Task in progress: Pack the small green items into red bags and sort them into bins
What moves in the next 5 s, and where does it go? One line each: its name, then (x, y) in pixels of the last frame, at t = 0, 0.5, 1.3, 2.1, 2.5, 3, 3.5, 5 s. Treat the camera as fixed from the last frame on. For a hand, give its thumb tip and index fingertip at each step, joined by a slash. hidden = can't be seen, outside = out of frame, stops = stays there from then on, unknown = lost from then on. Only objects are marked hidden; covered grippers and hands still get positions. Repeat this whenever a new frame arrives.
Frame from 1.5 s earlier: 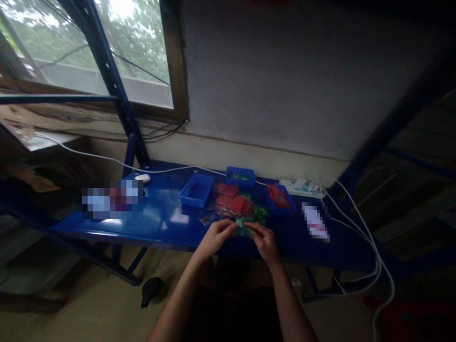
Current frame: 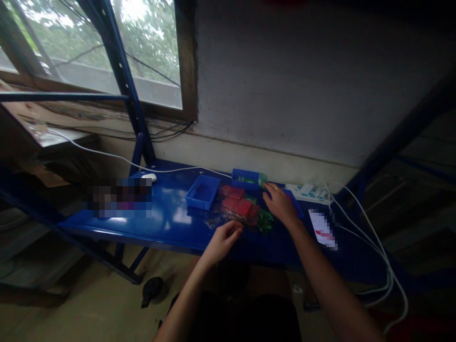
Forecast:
clear packet of small green items: (262, 181) (245, 179) (245, 179) hidden hidden hidden hidden hidden
clear packet of small green items: hidden hidden (249, 196) (249, 222) (248, 226) (248, 229) stops
left hand: (242, 228)/(243, 229) (242, 228)/(243, 231) (242, 228)/(243, 231) (244, 230)/(243, 230) (243, 230)/(242, 231) (244, 231)/(241, 232) (243, 231)/(234, 238) (243, 229)/(245, 229)
right hand: (263, 191)/(258, 183) (248, 184)/(248, 182) (251, 200)/(246, 193) (251, 227)/(252, 228) (252, 229)/(249, 230) (253, 230)/(251, 231) (253, 230)/(252, 236) (250, 233)/(252, 236)

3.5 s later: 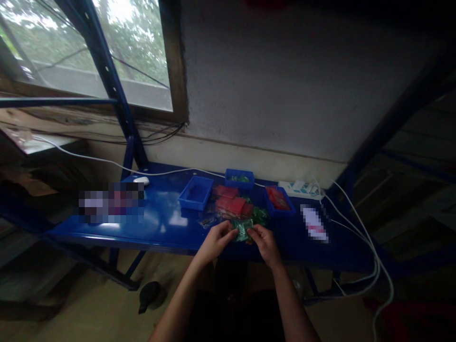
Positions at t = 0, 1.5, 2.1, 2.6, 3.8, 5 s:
clear packet of small green items: (243, 231) (242, 229) (242, 229) (242, 227) (241, 223) (244, 179)
left hand: (238, 230)/(229, 237) (237, 228)/(239, 227) (239, 228)/(230, 240) (237, 226)/(231, 237) (235, 227)/(234, 215) (236, 226)/(239, 227)
right hand: (247, 228)/(247, 234) (244, 230)/(247, 234) (246, 228)/(250, 236) (247, 228)/(249, 235) (245, 228)/(241, 227) (243, 192)/(239, 191)

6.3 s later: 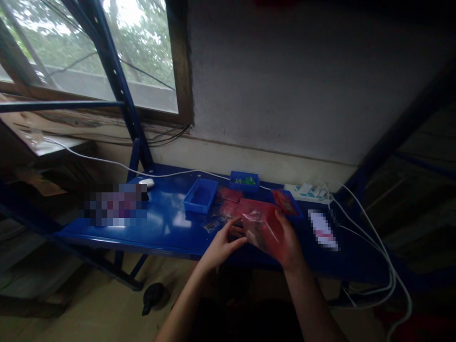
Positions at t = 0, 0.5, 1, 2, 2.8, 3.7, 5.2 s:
translucent red plastic bag: (262, 226) (252, 226) (253, 239) (250, 241) (249, 242) (252, 241) (260, 239)
left hand: (246, 238)/(243, 219) (241, 232)/(236, 238) (237, 235)/(245, 227) (243, 232)/(244, 234) (241, 230)/(243, 235) (241, 230)/(243, 234) (243, 230)/(243, 241)
right hand: (274, 209)/(264, 208) (260, 232)/(259, 216) (266, 233)/(264, 237) (259, 233)/(257, 221) (256, 236)/(257, 232) (268, 228)/(262, 226) (273, 242)/(262, 241)

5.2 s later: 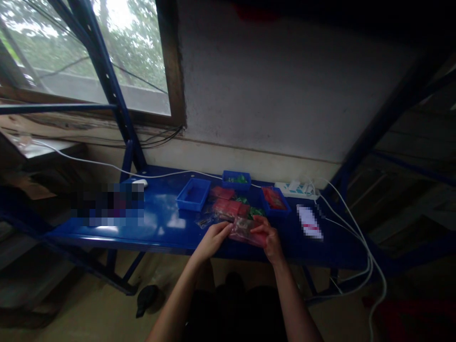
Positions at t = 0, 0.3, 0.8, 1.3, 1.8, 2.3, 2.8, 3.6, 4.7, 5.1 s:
translucent red plastic bag: (249, 231) (246, 227) (245, 228) (245, 228) (245, 228) (245, 226) (238, 228) (243, 224) stops
right hand: (261, 233)/(252, 233) (259, 221)/(253, 213) (248, 229)/(246, 226) (249, 228)/(246, 225) (249, 228)/(245, 225) (248, 225)/(253, 216) (231, 234)/(232, 219) (247, 226)/(247, 221) (252, 223)/(248, 222) (252, 223)/(250, 218)

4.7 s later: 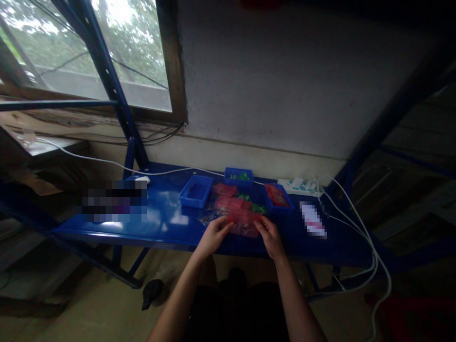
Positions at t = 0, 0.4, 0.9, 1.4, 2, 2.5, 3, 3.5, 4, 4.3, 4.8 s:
translucent red plastic bag: (244, 224) (244, 224) (245, 222) (245, 222) (245, 223) (245, 222) (244, 222) (281, 191) (275, 194) stops
right hand: (254, 220)/(250, 219) (254, 220)/(252, 215) (256, 219)/(261, 208) (258, 219)/(261, 209) (256, 219)/(261, 213) (256, 219)/(257, 221) (255, 224)/(252, 226) (277, 206)/(279, 196) (274, 207)/(276, 204) (274, 204)/(279, 203) (259, 217)/(256, 212)

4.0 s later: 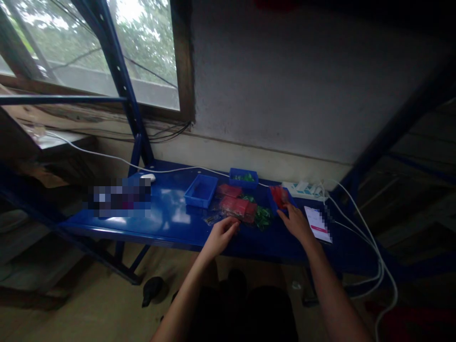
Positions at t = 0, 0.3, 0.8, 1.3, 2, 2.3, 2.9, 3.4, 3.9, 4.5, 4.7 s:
clear packet of small green items: (262, 217) (262, 217) (262, 217) (261, 217) (246, 223) stops
left hand: (239, 222)/(241, 226) (239, 222)/(240, 227) (240, 223)/(240, 228) (240, 222)/(241, 227) (239, 223)/(240, 217) (240, 224)/(239, 229) stops
right hand: (278, 210)/(281, 207) (279, 207)/(284, 206) (263, 219)/(261, 214) (266, 215)/(261, 211) (252, 221)/(249, 221) (250, 226)/(247, 220) (248, 231)/(247, 231) stops

